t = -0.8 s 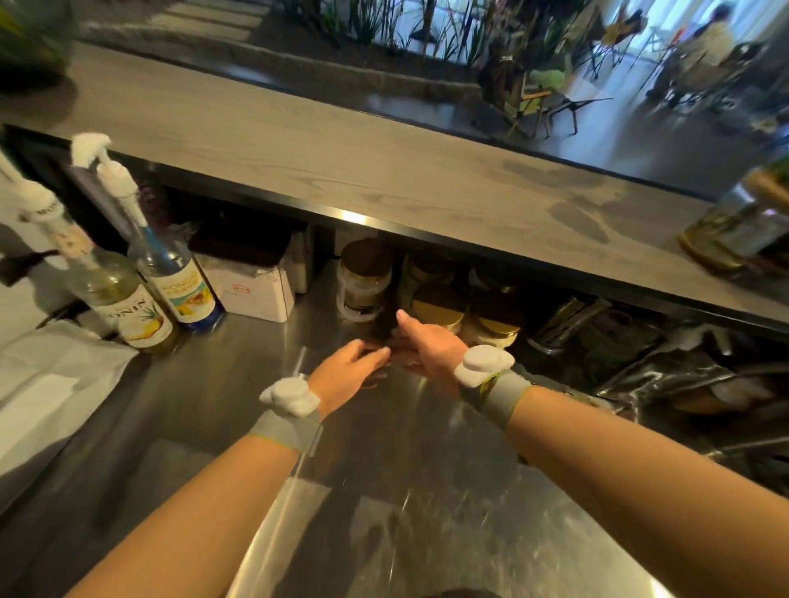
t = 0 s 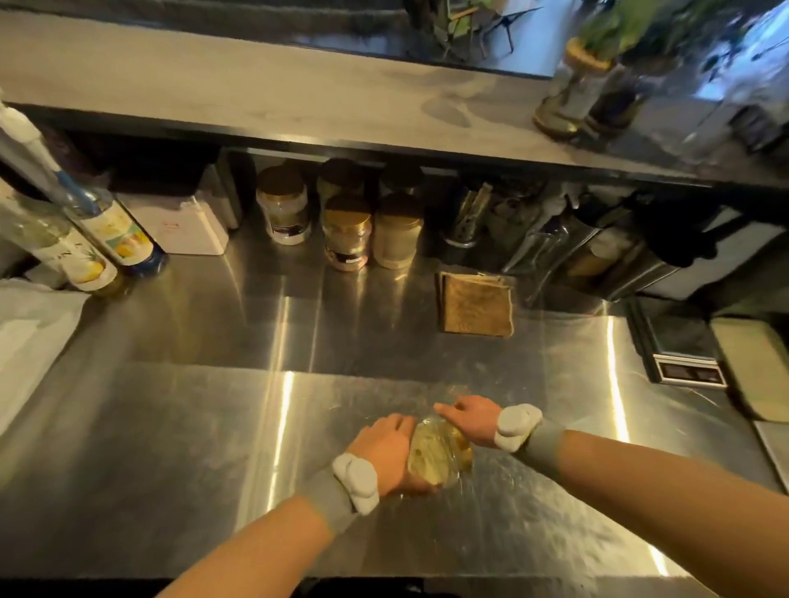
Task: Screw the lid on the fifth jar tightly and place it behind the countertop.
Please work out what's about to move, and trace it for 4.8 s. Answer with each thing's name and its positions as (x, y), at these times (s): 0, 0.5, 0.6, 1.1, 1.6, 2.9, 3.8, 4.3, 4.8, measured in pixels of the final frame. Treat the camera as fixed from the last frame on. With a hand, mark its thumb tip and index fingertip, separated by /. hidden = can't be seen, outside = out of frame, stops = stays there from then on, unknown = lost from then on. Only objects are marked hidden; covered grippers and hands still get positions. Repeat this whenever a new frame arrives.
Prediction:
glass jar of pale powder: (435, 454) (429, 449) (422, 435) (364, 360) (324, 348) (300, 355) (284, 302) (284, 270) (289, 263)
gold jar lid: (460, 446) (460, 445) (446, 426) (362, 314) (295, 297) (269, 312) (255, 257) (280, 246) (283, 240)
left hand: (437, 485)/(417, 423) (428, 488)/(416, 417) (425, 471)/(411, 405) (384, 382)/(355, 304) (345, 362)/(308, 289) (325, 376)/(289, 296) (306, 323)/(267, 259) unknown
right hand: (431, 403)/(449, 427) (431, 407)/(446, 435) (421, 398)/(434, 406) (348, 338)/(350, 284) (269, 321)/(288, 249) (246, 339)/(259, 266) (233, 278)/(266, 226) (281, 243)/(301, 268) (327, 246)/(344, 257)

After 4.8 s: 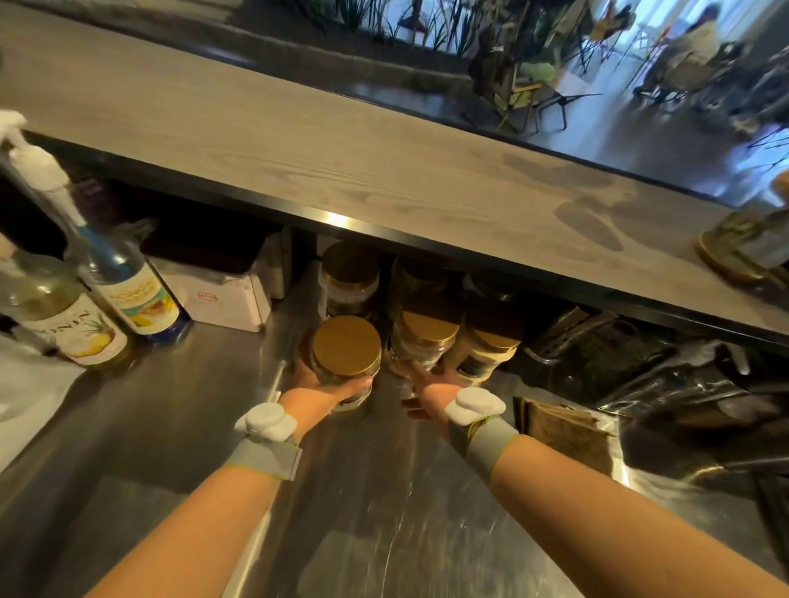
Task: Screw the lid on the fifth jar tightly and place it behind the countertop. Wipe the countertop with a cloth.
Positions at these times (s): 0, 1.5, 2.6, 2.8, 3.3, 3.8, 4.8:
glass jar of pale powder: (344, 369) (346, 324) stops
gold jar lid: (345, 344) (349, 294) stops
folded brown cloth: (567, 435) (567, 435) (483, 465) (473, 490) outside outside outside
left hand: (371, 384)/(315, 349) (431, 401)/(423, 403) (426, 500)/(452, 450) (419, 532)/(446, 484) outside outside outside
right hand: (400, 363)/(415, 372) (488, 403)/(499, 397) (481, 508)/(482, 477) (483, 537)/(472, 488) outside outside outside

